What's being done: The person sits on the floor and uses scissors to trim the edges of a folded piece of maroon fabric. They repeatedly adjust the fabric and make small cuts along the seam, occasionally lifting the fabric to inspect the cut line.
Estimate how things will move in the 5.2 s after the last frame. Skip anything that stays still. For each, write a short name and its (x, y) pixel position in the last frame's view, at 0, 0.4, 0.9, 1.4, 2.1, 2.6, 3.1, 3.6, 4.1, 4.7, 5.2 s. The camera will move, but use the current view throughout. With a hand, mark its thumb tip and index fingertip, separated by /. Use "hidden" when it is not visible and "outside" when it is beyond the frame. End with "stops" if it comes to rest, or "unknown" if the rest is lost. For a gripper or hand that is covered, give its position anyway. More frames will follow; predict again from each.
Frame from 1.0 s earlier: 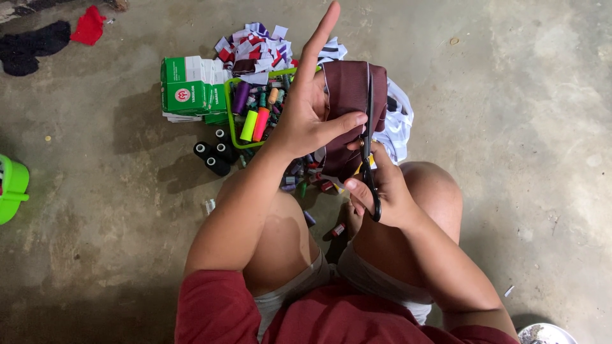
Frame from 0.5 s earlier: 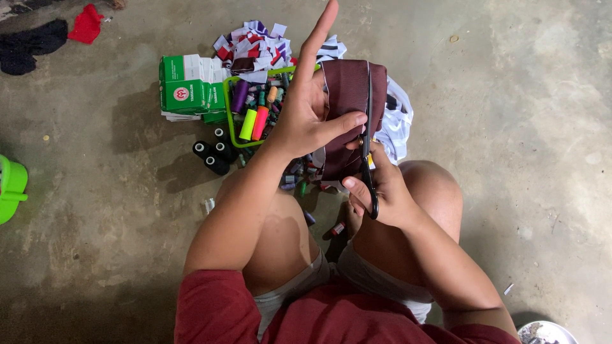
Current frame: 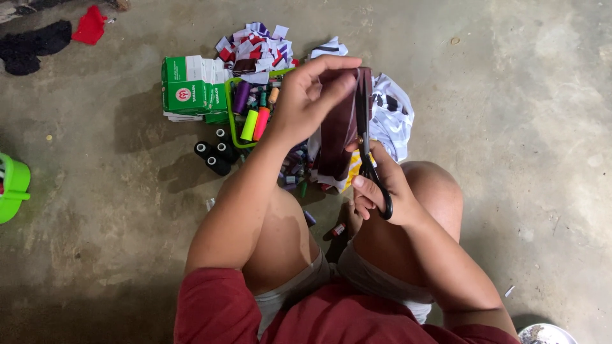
black scissors: (364, 143) (402, 125) (408, 100) (417, 97) (417, 96) (412, 97) (414, 95) (414, 99) (418, 121) (364, 142) (363, 138)
maroon fabric piece with white seam: (341, 122) (321, 117) (340, 118) (351, 140) (352, 165) (350, 169) (353, 139) (350, 114) (340, 107) (337, 104) (344, 111)
left hand: (352, 81)/(360, 64) (323, 96)/(324, 60) (343, 91)/(353, 61) (358, 122)/(380, 89) (354, 140)/(377, 139) (359, 139)/(376, 134) (365, 111)/(379, 87) (354, 94)/(355, 53) (344, 88)/(340, 36) (344, 87)/(329, 24) (356, 98)/(332, 21)
right hand: (354, 176)/(349, 154) (368, 161)/(379, 131) (370, 126)/(395, 90) (372, 130)/(400, 94) (375, 135)/(400, 94) (374, 138)/(397, 96) (373, 133)/(400, 95) (382, 125)/(406, 86) (393, 165)/(393, 104) (365, 172)/(345, 141) (351, 168)/(346, 141)

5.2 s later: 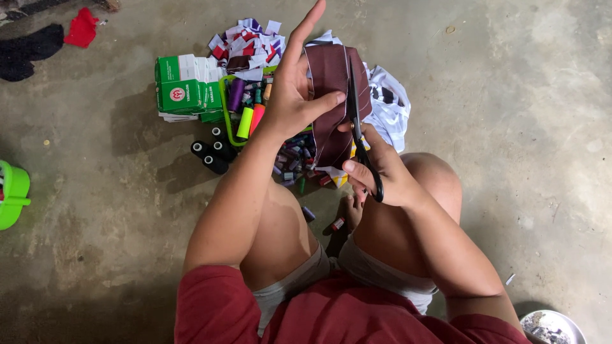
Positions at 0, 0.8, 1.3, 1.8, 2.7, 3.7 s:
black scissors: (357, 131) (358, 129) (357, 129) (356, 130) (400, 109) (433, 95)
maroon fabric piece with white seam: (336, 103) (339, 96) (338, 96) (338, 95) (333, 98) (356, 156)
left hand: (347, 89)/(318, 10) (351, 94)/(314, 7) (350, 95)/(315, 6) (351, 97)/(314, 8) (339, 100)/(310, 10) (368, 131)/(382, 123)
right hand: (344, 161)/(340, 134) (342, 162)/(340, 136) (341, 163)/(340, 139) (340, 165)/(339, 142) (352, 147)/(382, 111) (383, 124)/(415, 93)

